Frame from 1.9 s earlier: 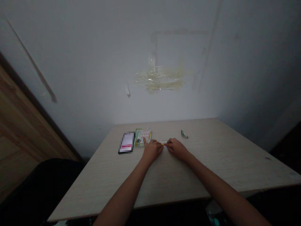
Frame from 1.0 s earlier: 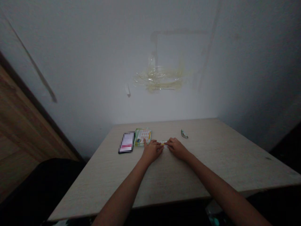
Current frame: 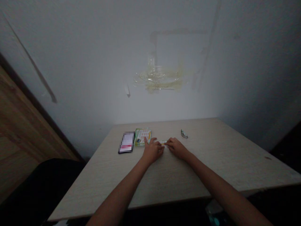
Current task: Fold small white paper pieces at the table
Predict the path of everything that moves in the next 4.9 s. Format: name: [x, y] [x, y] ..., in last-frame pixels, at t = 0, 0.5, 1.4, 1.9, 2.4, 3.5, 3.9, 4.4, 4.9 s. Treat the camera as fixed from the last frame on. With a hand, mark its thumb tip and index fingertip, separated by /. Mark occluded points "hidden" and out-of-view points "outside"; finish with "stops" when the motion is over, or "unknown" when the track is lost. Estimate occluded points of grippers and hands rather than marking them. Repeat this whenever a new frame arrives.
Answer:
left hand: [163, 150]/[165, 149] [161, 150]/[164, 148] [163, 152]/[166, 149] [164, 154]/[166, 150] [163, 152]/[166, 149] [158, 146]/[159, 145] [157, 146]/[158, 144] [160, 148]/[160, 146] [161, 149]/[162, 147]

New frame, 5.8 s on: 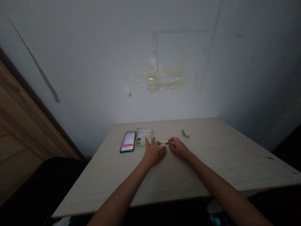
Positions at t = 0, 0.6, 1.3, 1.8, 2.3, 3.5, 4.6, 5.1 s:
left hand: [166, 152]/[166, 149] [165, 152]/[167, 148] [165, 151]/[166, 148] [161, 147]/[161, 145] [159, 145]/[160, 144] [161, 148]/[163, 146] [167, 154]/[169, 149] [165, 152]/[167, 149]

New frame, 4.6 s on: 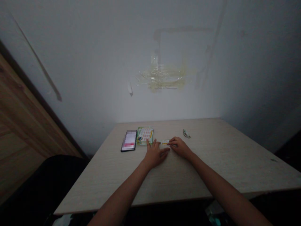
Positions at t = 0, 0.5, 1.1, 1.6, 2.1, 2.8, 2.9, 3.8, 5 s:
left hand: [167, 154]/[170, 149] [166, 152]/[167, 149] [161, 147]/[162, 145] [160, 146]/[161, 145] [161, 144]/[161, 144] [164, 145]/[161, 145] [165, 146]/[161, 144] [168, 150]/[164, 146] [164, 146]/[164, 145]

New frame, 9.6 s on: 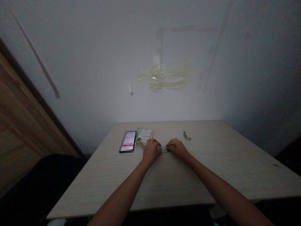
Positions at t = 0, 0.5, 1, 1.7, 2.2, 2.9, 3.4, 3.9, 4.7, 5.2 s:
right hand: [167, 148]/[166, 147] [167, 148]/[166, 146] [167, 147]/[166, 146] [168, 146]/[166, 145] [168, 145]/[168, 144] [169, 145]/[169, 144] [168, 146]/[166, 145] [168, 147]/[167, 146] [168, 145]/[167, 145] [168, 142]/[165, 140]

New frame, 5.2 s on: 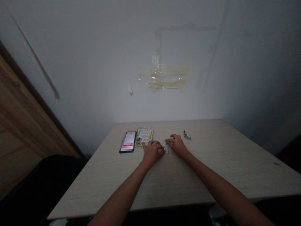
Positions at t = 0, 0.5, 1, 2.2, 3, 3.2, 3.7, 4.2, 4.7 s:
right hand: [168, 142]/[165, 140] [168, 144]/[167, 143] [167, 145]/[167, 143] [167, 152]/[167, 144] [169, 147]/[167, 147] [168, 145]/[167, 145] [169, 147]/[167, 146] [168, 142]/[166, 141] [168, 145]/[167, 142]

